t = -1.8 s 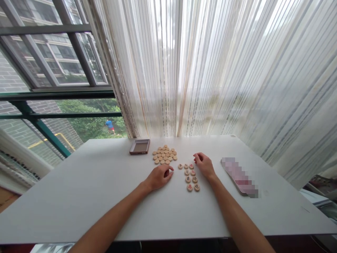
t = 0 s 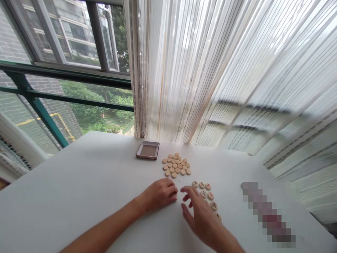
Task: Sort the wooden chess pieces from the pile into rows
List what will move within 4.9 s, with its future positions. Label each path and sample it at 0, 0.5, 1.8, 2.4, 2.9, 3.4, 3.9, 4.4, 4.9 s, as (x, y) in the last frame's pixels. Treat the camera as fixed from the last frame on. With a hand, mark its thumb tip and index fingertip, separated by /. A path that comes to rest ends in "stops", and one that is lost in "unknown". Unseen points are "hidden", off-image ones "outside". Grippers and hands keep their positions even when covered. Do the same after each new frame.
round wooden chess piece with red character: hidden (166, 197) (172, 207) (174, 212) (170, 207) (171, 202) (169, 205) (171, 212) (175, 201)
left hand: (177, 197)/(177, 196) (172, 201)/(173, 197) (171, 218)/(171, 206) (169, 221)/(174, 212) (166, 216)/(172, 206) (169, 210)/(171, 202) (173, 211)/(170, 206) (171, 210)/(169, 210) (171, 207)/(174, 199)
right hand: (185, 204)/(180, 192) (167, 202)/(168, 202) (173, 202)/(171, 207) (171, 211)/(175, 214) (174, 203)/(172, 206) (175, 202)/(173, 201) (172, 212)/(170, 208) (170, 217)/(170, 212) (174, 203)/(173, 201)

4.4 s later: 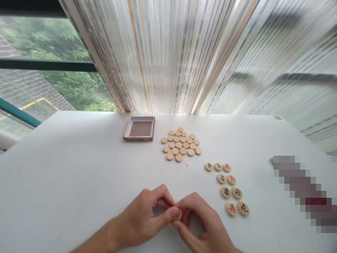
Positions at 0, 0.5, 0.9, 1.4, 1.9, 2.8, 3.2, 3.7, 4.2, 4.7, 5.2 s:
round wooden chess piece with red character: (177, 214) (182, 200) (179, 200) (179, 209) (178, 202) (179, 191) (182, 194) (183, 189) (180, 187) (180, 192) (182, 192)
left hand: (178, 214)/(175, 211) (176, 210)/(180, 197) (177, 211)/(180, 197) (176, 217)/(182, 209) (175, 211)/(181, 200) (186, 195)/(184, 194) (182, 192)/(187, 189) (185, 200)/(187, 187) (185, 195)/(182, 183) (184, 191)/(180, 188) (183, 188)/(179, 190)
right hand: (177, 222)/(176, 214) (181, 208)/(179, 198) (182, 206)/(177, 195) (182, 205)/(183, 209) (183, 201)/(180, 199) (186, 200)/(180, 189) (186, 198)/(182, 190) (189, 194)/(186, 187) (189, 202)/(188, 201) (186, 201)/(187, 191) (184, 202)/(186, 192)

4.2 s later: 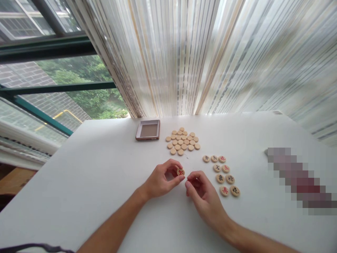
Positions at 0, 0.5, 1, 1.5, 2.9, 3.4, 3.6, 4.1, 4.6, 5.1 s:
round wooden chess piece with red character: (181, 172) (180, 176) (182, 176) (185, 173) (210, 167) (205, 170) stops
left hand: (185, 177)/(182, 170) (183, 174)/(181, 173) (183, 172)/(181, 175) (186, 182)/(189, 170) (213, 174)/(213, 165) (208, 177)/(208, 167) (207, 177)/(208, 168) (206, 171)/(207, 169) (207, 175)/(207, 172) (210, 172)/(207, 168)
right hand: (187, 181)/(187, 182) (184, 181)/(186, 175) (183, 182)/(186, 176) (186, 177)/(189, 171) (231, 132)/(229, 134) (226, 135)/(224, 137) stops

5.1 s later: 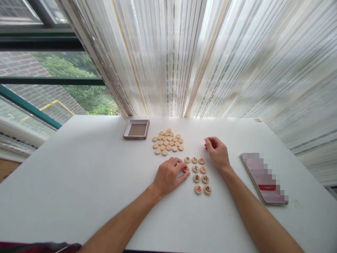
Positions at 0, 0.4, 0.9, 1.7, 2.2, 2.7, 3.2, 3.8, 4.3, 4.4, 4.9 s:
round wooden chess piece with red character: (181, 148) (181, 148) (181, 148) (182, 147) (182, 146) (169, 159) (162, 193) (166, 200) stops
left hand: (188, 172)/(187, 168) (188, 173)/(187, 169) (186, 171)/(188, 168) (185, 151)/(187, 142) (180, 150)/(183, 152) (169, 164)/(175, 158) (162, 198)/(164, 190) (164, 206)/(169, 199) (168, 211)/(167, 202) (167, 211)/(167, 202) (166, 210)/(169, 197)
right hand: (207, 139)/(206, 141) (207, 139)/(206, 141) (207, 139)/(207, 141) (208, 140)/(207, 141) (209, 139)/(207, 141) (214, 138)/(213, 139) (173, 199)/(173, 189) (170, 203)/(169, 197) (171, 206)/(169, 202) stops

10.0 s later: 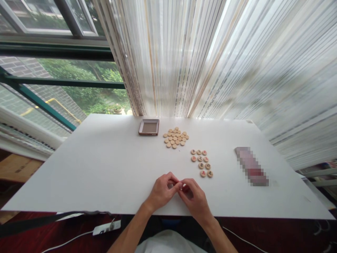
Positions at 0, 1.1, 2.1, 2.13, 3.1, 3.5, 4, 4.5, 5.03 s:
round wooden chess piece with red character: (180, 186) (182, 179) (180, 183) (180, 183) (181, 184) (183, 181) (183, 180) (183, 180) (192, 169)
left hand: (181, 184)/(180, 184) (180, 183)/(182, 177) (181, 187)/(181, 181) (181, 187)/(181, 180) (180, 181)/(180, 183) (180, 181)/(182, 178) (179, 182)/(182, 181) (181, 184)/(184, 181) (192, 172)/(194, 172)
right hand: (181, 188)/(180, 186) (184, 183)/(183, 178) (184, 186)/(182, 181) (184, 186)/(182, 180) (182, 187)/(180, 182) (186, 184)/(183, 178) (186, 183)/(183, 176) (199, 186)/(196, 181) (216, 183)/(215, 174)

